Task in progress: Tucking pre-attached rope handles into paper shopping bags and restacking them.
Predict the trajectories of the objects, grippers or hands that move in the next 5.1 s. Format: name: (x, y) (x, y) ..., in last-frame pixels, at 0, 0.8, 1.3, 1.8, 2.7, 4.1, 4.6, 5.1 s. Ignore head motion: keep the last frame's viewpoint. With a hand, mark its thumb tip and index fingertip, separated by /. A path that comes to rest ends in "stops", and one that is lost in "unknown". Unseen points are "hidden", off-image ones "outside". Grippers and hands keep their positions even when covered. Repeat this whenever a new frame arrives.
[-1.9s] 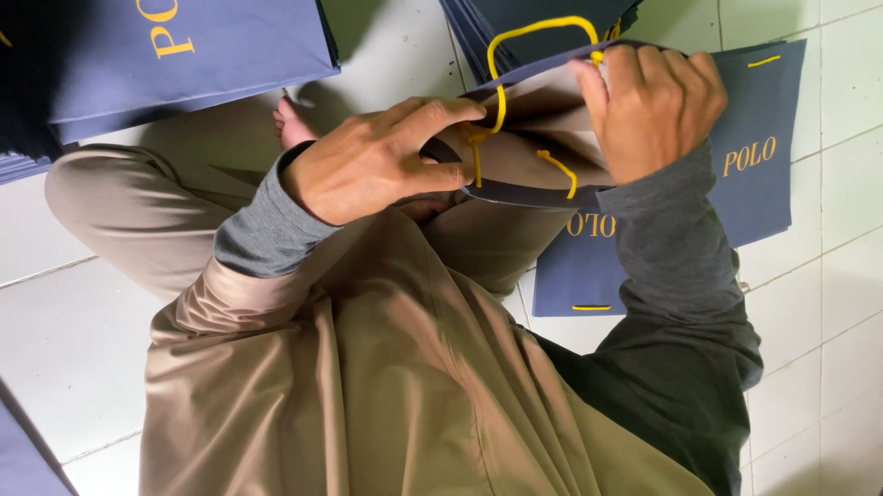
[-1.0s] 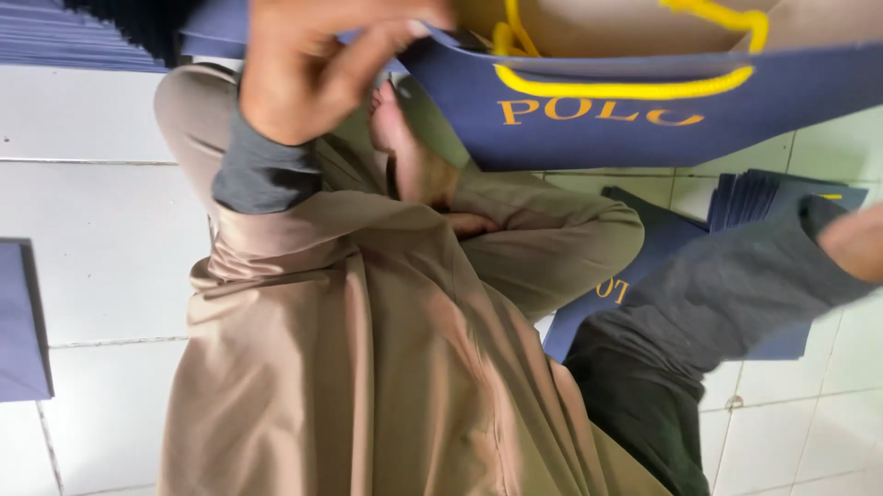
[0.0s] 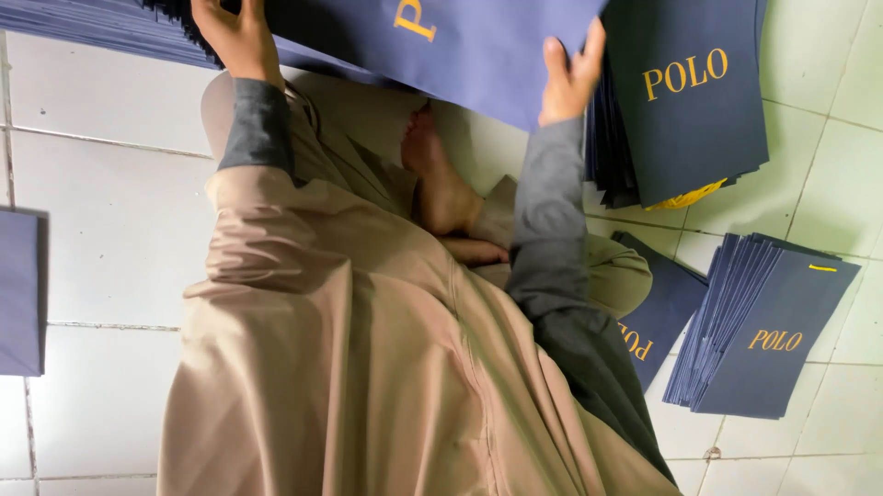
navy POLO paper bag with yellow handles: (441, 39) (398, 11) (652, 72) stops
navy POLO paper bag with yellow handles: (687, 85) (687, 85) (687, 132) (796, 130) (787, 195) (808, 211) (824, 207) (818, 230)
left hand: outside outside (595, 66)/(567, 44) (654, 19)/(625, 44) (663, 169)/(688, 84) (661, 178)/(670, 176) (651, 184)/(654, 179) (659, 210)/(718, 174)
right hand: (546, 46)/(589, 14) (529, 42)/(566, 19) (644, 176)/(673, 181) (708, 207)/(769, 205) (790, 231)/(794, 249) (749, 231)/(755, 215) (872, 246)/(854, 236) (724, 170)/(750, 178)

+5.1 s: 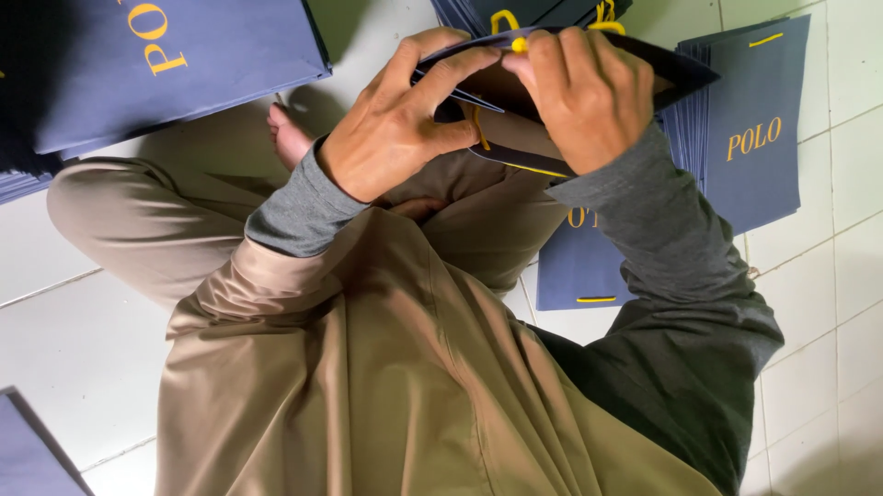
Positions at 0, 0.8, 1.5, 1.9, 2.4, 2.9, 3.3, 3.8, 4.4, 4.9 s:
navy POLO paper bag with yellow handles: (552, 99) (542, 109) (464, 107) (371, 44) (17, 76) (76, 33) (80, 29) (88, 28) (138, 8) (138, 8)
navy POLO paper bag with yellow handles: outside outside outside outside outside outside outside outside outside (491, 3)
left hand: (469, 127)/(490, 62) (452, 123)/(446, 121) (358, 61)/(362, 47) unknown
right hand: (523, 45)/(542, 44) (612, 84)/(614, 74) (846, 105)/(853, 90) (637, 41)/(576, 60) outside outside (264, 4)/outside (272, 11)/outside (501, 54)/(487, 3) (470, 115)/(495, 72)

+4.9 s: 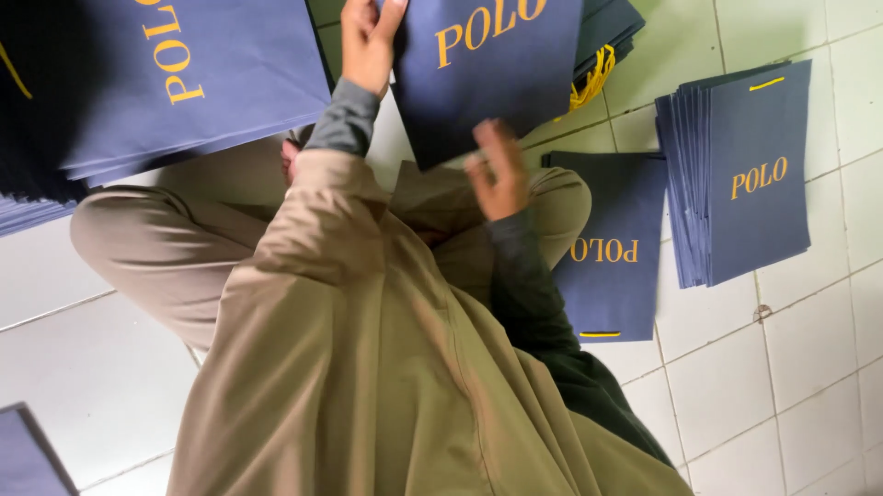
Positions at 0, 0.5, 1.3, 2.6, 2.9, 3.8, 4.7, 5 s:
navy POLO paper bag with yellow handles: (486, 62) (480, 131) (520, 148) (507, 163) (517, 163) (521, 159) (493, 161) (340, 138)
left hand: (400, 1)/outside (373, 122)/(259, 59) (454, 154)/(456, 153) (455, 176)/(443, 168) (459, 188)/(445, 178) (459, 182)/(441, 175) (427, 145)/(409, 143) unknown
right hand: (468, 160)/(491, 122) (602, 137)/(616, 133) (505, 170)/(499, 156) (523, 158)/(531, 156) (512, 138)/(529, 137) (593, 118)/(607, 127) (654, 132)/(669, 100) (760, 74)/outside

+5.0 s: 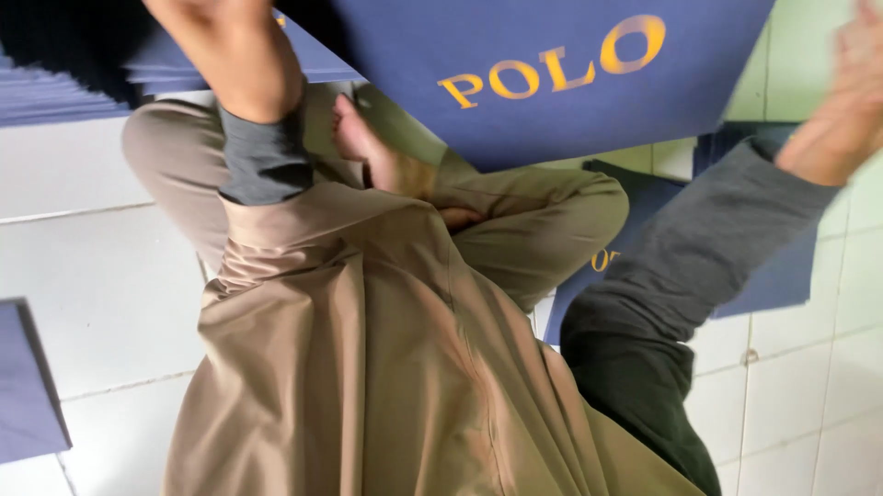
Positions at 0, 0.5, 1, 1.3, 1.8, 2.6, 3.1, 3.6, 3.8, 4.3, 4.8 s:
navy POLO paper bag with yellow handles: (476, 73) (258, 17) outside (260, 2) outside stops
navy POLO paper bag with yellow handles: (633, 48) (633, 48) (633, 48) (633, 48) (633, 48) (558, 40) (613, 58) (604, 58) (577, 54) (573, 68) (581, 79)
right hand: (853, 104)/(870, 14) (422, 45)/outside (395, 26)/outside (410, 20)/outside (529, 69)/(543, 30) (608, 103)/(641, 76) (680, 149)/(731, 118) (541, 122)/(537, 104) (626, 54)/(637, 32) (611, 109)/(592, 97) (607, 146)/(609, 144)

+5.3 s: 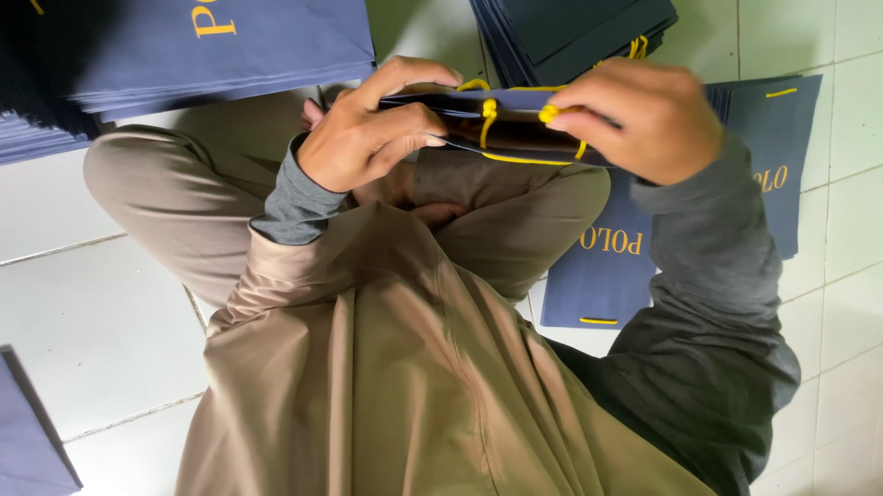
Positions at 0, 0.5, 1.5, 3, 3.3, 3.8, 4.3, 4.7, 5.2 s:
navy POLO paper bag with yellow handles: (517, 124) (521, 109) (507, 107) (114, 76) (163, 35) (196, 12) (242, 21) stops
navy POLO paper bag with yellow handles: (577, 25) (577, 25) (577, 25) (577, 25) (577, 25) (577, 25) (577, 25) (559, 7) (593, 43)
left hand: (432, 135)/(437, 129) (441, 149)/(439, 143) (425, 134)/(420, 134) unknown
right hand: (565, 111)/(569, 98) (494, 93)/(513, 91) (617, 59)/(617, 59) (393, 40)/outside (369, 14)/outside (351, 14)/outside (506, 55)/(527, 6) (464, 146)/(474, 108) (582, 102)/(608, 70)

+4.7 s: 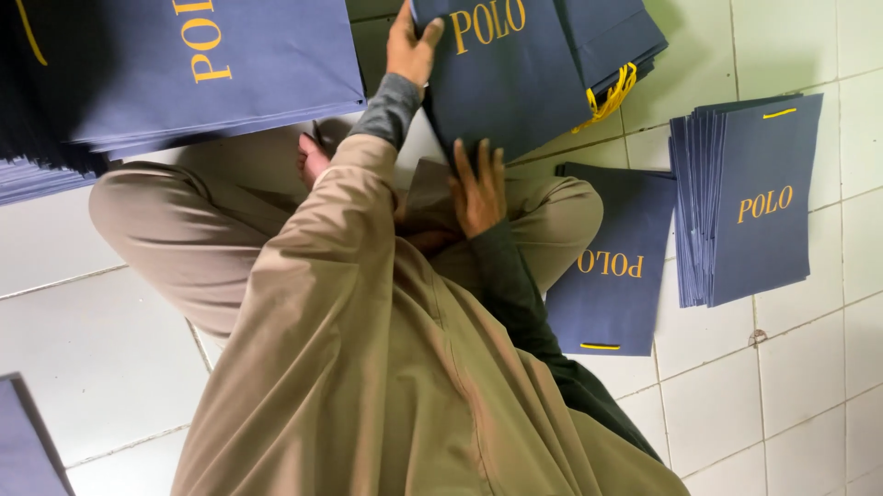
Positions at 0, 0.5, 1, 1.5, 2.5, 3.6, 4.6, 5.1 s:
navy POLO paper bag with yellow handles: (499, 66) (498, 90) (513, 148) (509, 152) (504, 149) (510, 138) (511, 129) (346, 156)
left hand: (438, 31)/outside (394, 114)/(379, 74) (418, 128)/(442, 113) (446, 163)/(462, 149) (427, 147)/(442, 152) (433, 128)/(436, 123) (430, 129)/(434, 122) (284, 85)/(261, 79)
right hand: (459, 176)/(466, 141) (567, 133)/(590, 103) (596, 167)/(611, 147) (495, 170)/(487, 154) (604, 123)/(617, 114) (560, 142)/(567, 127) (582, 118)/(591, 106) unknown

